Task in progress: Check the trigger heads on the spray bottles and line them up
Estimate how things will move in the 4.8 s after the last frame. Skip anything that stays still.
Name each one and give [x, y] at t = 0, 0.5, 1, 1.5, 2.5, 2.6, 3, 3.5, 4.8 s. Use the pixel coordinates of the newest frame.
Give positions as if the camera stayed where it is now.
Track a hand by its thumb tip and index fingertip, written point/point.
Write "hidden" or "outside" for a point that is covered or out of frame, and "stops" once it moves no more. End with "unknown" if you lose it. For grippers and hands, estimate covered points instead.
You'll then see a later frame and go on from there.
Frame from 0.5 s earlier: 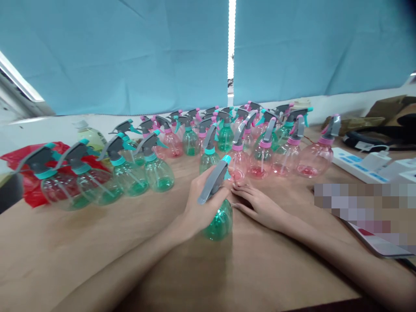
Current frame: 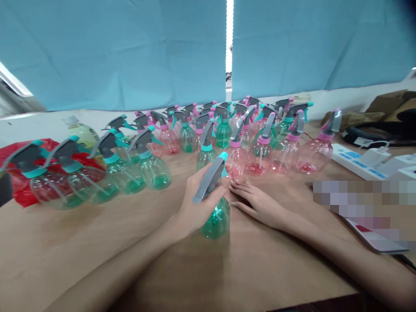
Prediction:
left hand: [224, 185]/[219, 187] [223, 185]/[221, 187] [224, 183]/[227, 179] [223, 184]/[225, 185] [223, 185]/[222, 187] [223, 185]/[221, 188] [223, 185]/[222, 187] stops

